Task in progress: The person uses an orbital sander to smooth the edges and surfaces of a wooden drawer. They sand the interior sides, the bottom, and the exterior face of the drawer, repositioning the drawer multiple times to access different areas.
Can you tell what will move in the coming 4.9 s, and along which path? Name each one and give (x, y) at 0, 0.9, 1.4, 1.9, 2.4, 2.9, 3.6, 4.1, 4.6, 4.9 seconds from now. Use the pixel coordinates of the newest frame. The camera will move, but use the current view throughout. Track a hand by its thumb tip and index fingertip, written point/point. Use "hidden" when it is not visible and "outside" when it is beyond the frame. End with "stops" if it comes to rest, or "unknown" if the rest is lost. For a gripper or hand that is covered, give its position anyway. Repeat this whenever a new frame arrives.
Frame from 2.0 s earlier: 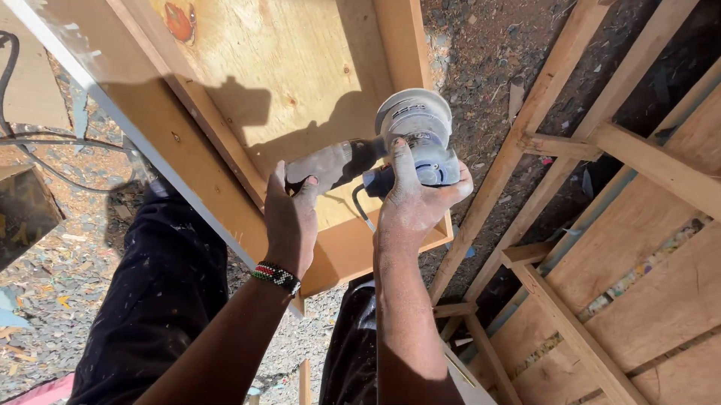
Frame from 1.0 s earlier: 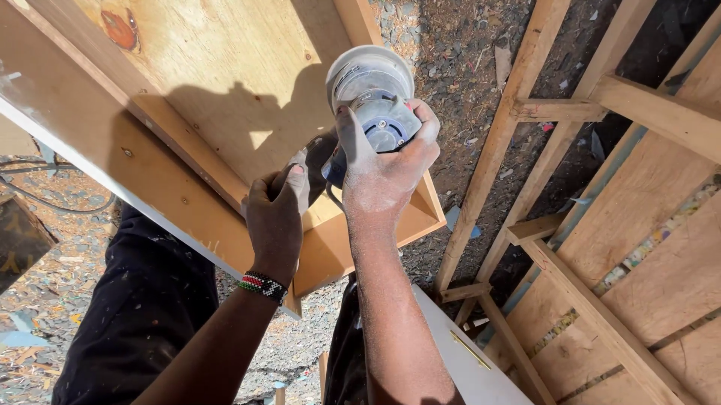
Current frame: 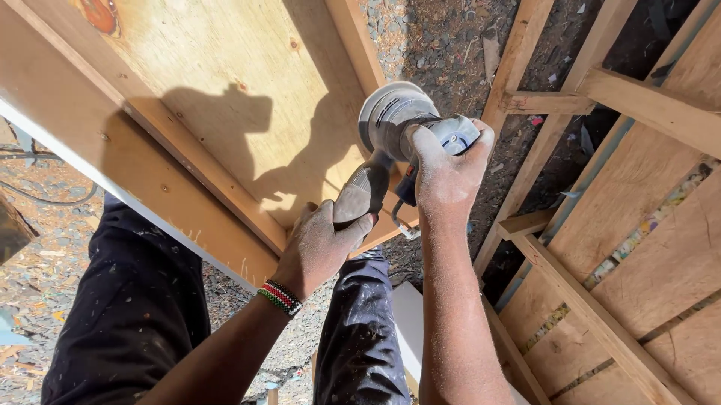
grey and blue orbital sander: (406, 129) (444, 148) outside (418, 125) (349, 5) (411, 119) outside outside (378, 23) outside
left hand: (375, 216)/(342, 225) (437, 241)/(414, 243) (325, 153)/(337, 139) (366, 205)/(364, 199) (326, 168)/(321, 145) (379, 204)/(367, 204) (291, 93)/(327, 48) (275, 94)/(289, 65) (343, 145)/(329, 139) (278, 83)/(284, 77)
right hand: (418, 129)/(455, 126) (473, 124)/(480, 133) outside (433, 122)/(466, 127) outside (436, 122)/(476, 125) outside outside outside/(444, 5) outside

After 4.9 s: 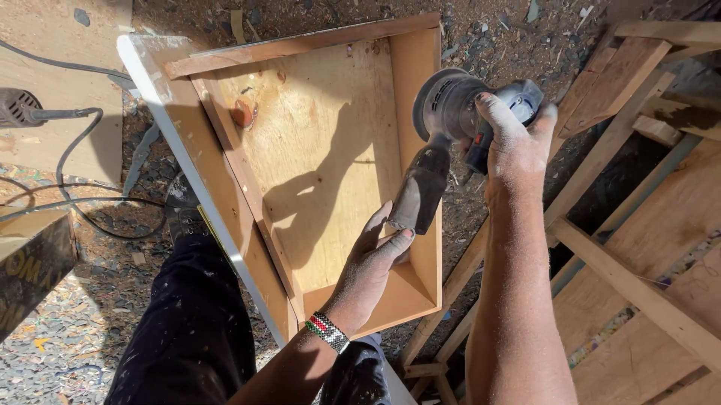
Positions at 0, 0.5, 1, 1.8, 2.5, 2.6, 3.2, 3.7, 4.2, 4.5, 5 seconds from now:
grey and blue orbital sander: (462, 110) (436, 92) (422, 227) (461, 88) (472, 201) (477, 171) (463, 88) (444, 284) (451, 196) (454, 99) (378, 44)
left hand: (411, 228)/(390, 206) (343, 210)/(332, 199) (361, 228)/(351, 219) (389, 231)/(367, 187) (454, 306)/(446, 276) (458, 299)/(450, 267) (376, 229)/(363, 196) (419, 341)/(393, 315) (410, 272)/(389, 254) (405, 223)/(385, 195) (274, 176)/(269, 165)
right hand: (482, 93)/(514, 99) (408, 87)/(475, 88) (393, 226)/(435, 243) (506, 66)/(530, 69) (515, 193)/(514, 198) (521, 157)/(522, 163) (504, 74)/(524, 75) (451, 290)/(471, 300) (465, 199)/(490, 204) (473, 96)/(510, 96) (378, 66)/(426, 42)

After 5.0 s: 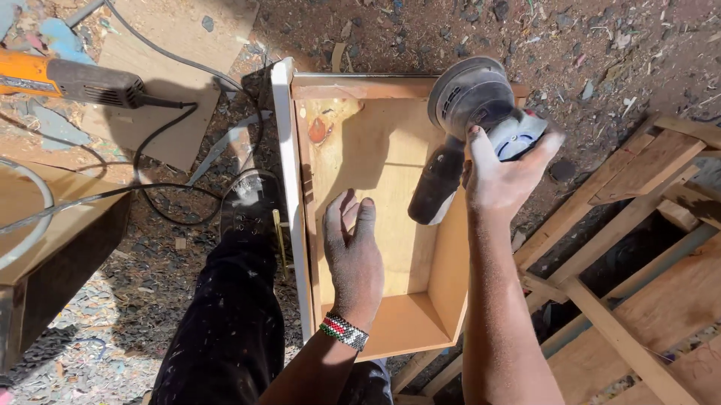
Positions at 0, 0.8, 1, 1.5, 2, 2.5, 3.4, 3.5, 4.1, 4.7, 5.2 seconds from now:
grey and blue orbital sander: (482, 113) (513, 112) (469, 76) (372, 65) (331, 102) (510, 82) (519, 95) (530, 79) (447, 80) (345, 80) (358, 129)
wooden drawer with white front: (383, 202) (383, 202) (383, 202) (383, 202) (383, 202) (383, 202) (383, 202) (383, 202) (385, 200) (363, 208) (383, 209)
left hand: (363, 204)/(354, 191) (374, 221)/(367, 200) (336, 207)/(323, 185) (322, 195)/(299, 174) (306, 192)/(294, 171) (345, 203)/(324, 177) (387, 215)/(391, 199) (374, 212)/(375, 197) (314, 192)/(294, 173) (303, 194)/(295, 176) (304, 199)/(290, 178)
right hand: (479, 130)/(526, 120) (526, 102)/(560, 85) (480, 39)/(512, 15) (362, 21)/outside (319, 122)/(375, 71) (514, 79)/(569, 71) (537, 72)/(578, 59) (549, 47)/(581, 33) unknown

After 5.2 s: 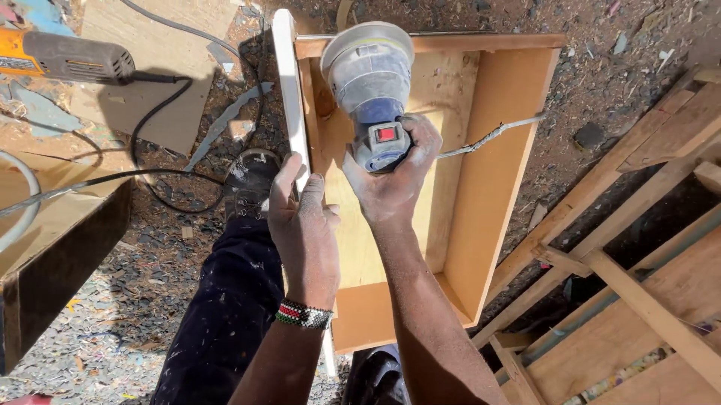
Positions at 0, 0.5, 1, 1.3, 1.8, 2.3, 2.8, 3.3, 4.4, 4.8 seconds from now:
grey and blue orbital sander: (372, 96) (460, 94) (530, 75) (450, 91) (450, 100) (505, 85) (420, 78) (451, 60) (495, 0) (389, 4)
wooden drawer with white front: (400, 186) (402, 178) (402, 178) (402, 178) (402, 178) (402, 178) (402, 178) (390, 182) (396, 159) (382, 153)
left hand: (316, 178)/(299, 156) (383, 180)/(355, 140) (404, 191)/(395, 162) (377, 179)/(364, 150) (379, 173)/(368, 148) (385, 174)/(366, 152) (356, 172)/(335, 153) (321, 169)/(298, 150) (381, 151)/(315, 123) (374, 141)/(322, 119)
right hand: (359, 147)/(411, 129) (440, 139)/(490, 129) (527, 108)/(571, 104) (447, 137)/(471, 134) (457, 146)/(456, 128) (514, 126)/(544, 117) (397, 102)/(455, 53) (450, 70)/(496, 36) outside outside

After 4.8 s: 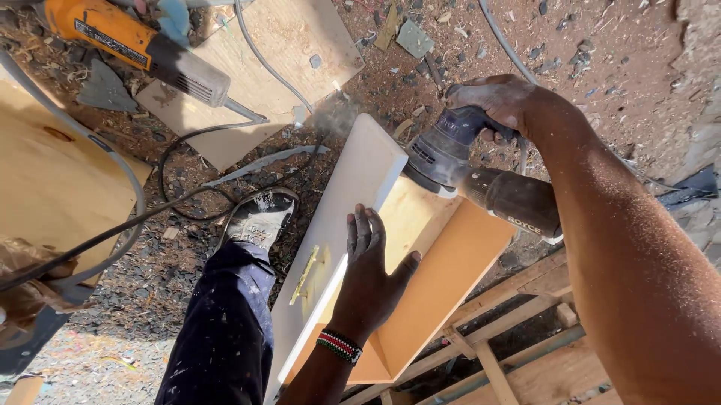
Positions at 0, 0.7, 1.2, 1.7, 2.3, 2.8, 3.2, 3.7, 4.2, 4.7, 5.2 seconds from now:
grey and blue orbital sander: (444, 155) (539, 216) (458, 199) (445, 197) (471, 221) (462, 211) (544, 239) (548, 240) (539, 238) (463, 213) (496, 221)
wooden drawer with white front: (400, 247) (406, 257) (407, 263) (411, 270) (421, 271) (422, 277) (430, 276) (430, 276) (430, 276) (439, 282) (431, 277)
left hand: (415, 252)/(371, 210) (408, 255)/(364, 207) (374, 221)/(353, 202) (372, 227)/(355, 202) (384, 233)/(358, 207) (381, 240)/(350, 203) (443, 320)/(426, 278) (432, 301)/(413, 264) (396, 264)/(384, 240) (379, 249)/(352, 219) (373, 254)/(358, 226)
right hand: (448, 100)/(450, 106) (562, 193)/(576, 196) (457, 212)/(497, 206) (429, 207)/(483, 190) (440, 238)/(482, 248) (442, 225)/(485, 209) (552, 244)/(581, 255) (557, 249)/(581, 249) (544, 245)/(570, 245) (439, 231)/(485, 207) (485, 229)/(523, 232)

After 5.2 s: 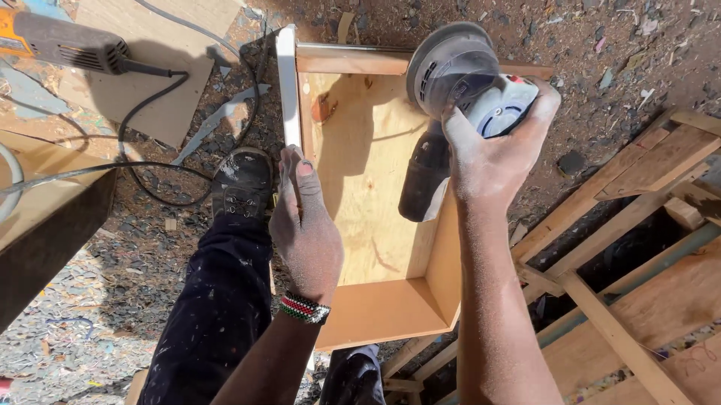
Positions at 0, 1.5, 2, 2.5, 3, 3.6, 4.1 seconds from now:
grey and blue orbital sander: (467, 88) (475, 89) (365, 76) (331, 83) (458, 84) (413, 131) (391, 149)
wooden drawer with white front: (381, 186) (370, 184) (350, 192) (339, 198) (355, 195) (372, 195) (375, 217)
left hand: (311, 180)/(292, 154) (308, 175)/(291, 151) (303, 180)/(293, 152) (275, 175)/(290, 153) (299, 191)/(293, 169) (304, 229)/(288, 209) (295, 204)/(274, 237)
right hand: (455, 105)/(514, 89) (476, 103)/(530, 95) (363, 92)/(415, 70) (321, 104)/(377, 71) (473, 87)/(525, 65) (415, 112)/(447, 115) (383, 165)/(416, 128)

